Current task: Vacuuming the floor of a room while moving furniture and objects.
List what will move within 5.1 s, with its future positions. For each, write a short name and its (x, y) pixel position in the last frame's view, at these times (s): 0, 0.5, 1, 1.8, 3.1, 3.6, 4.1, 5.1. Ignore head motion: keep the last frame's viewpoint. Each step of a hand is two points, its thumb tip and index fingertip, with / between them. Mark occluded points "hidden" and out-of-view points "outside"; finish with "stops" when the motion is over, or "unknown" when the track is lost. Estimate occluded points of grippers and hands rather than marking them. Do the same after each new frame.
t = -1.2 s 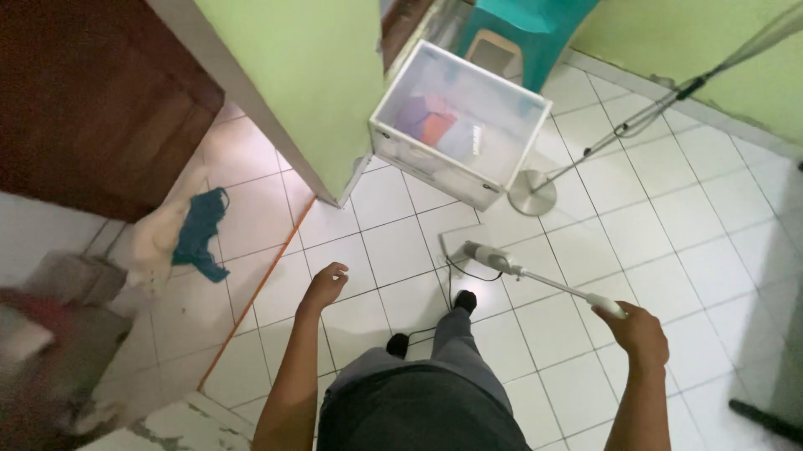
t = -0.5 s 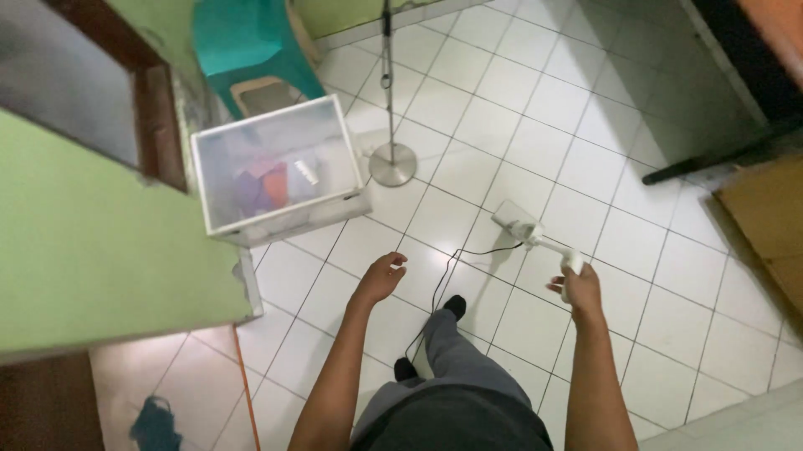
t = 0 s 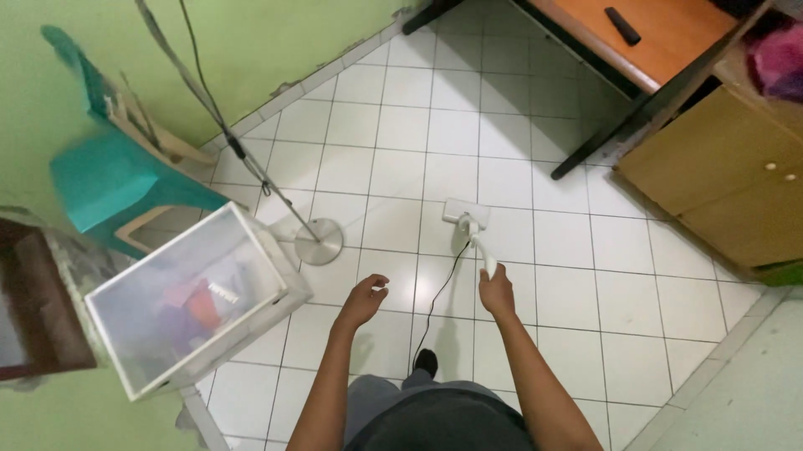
white corded stick vacuum: (472, 228) (473, 153) (481, 83) outside (567, 33) (562, 34) (575, 26) (560, 41)
left hand: (386, 291)/(386, 282) (387, 205)/(388, 201) (385, 104)/(386, 104) (427, 20)/(428, 20) (449, 23)/(456, 26) (459, 22)/(465, 25) (472, 29)/(476, 30) (462, 22)/(464, 22)
right hand: (483, 269)/(495, 265) (488, 191)/(498, 197) (490, 119)/(500, 128) (531, 38)/(544, 44) (545, 72)/(551, 84) (549, 65)/(553, 81) (574, 54)/(576, 74) (592, 79)/(596, 92)

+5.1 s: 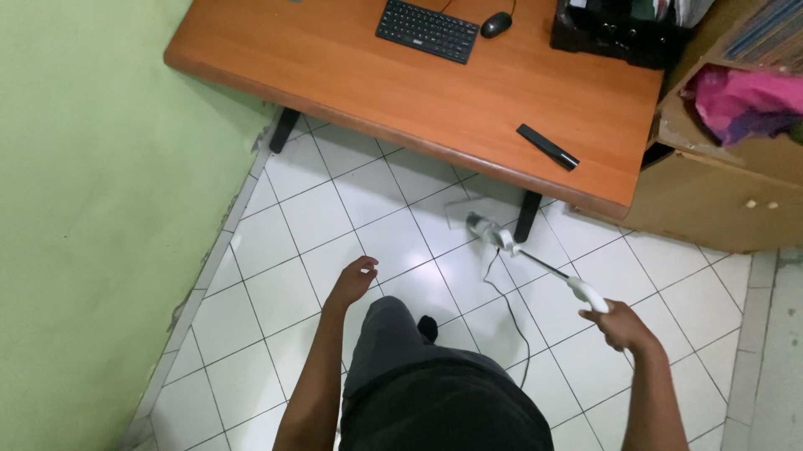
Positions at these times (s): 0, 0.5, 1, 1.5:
white corded stick vacuum: (504, 241) (478, 234) (423, 201) (420, 224)
left hand: (375, 272)/(375, 263) (374, 279)/(374, 273) (345, 291)/(344, 284) (336, 287)/(335, 280)
right hand: (583, 314)/(590, 315) (580, 293)/(584, 289) (490, 254)/(495, 257) (511, 273)/(513, 273)

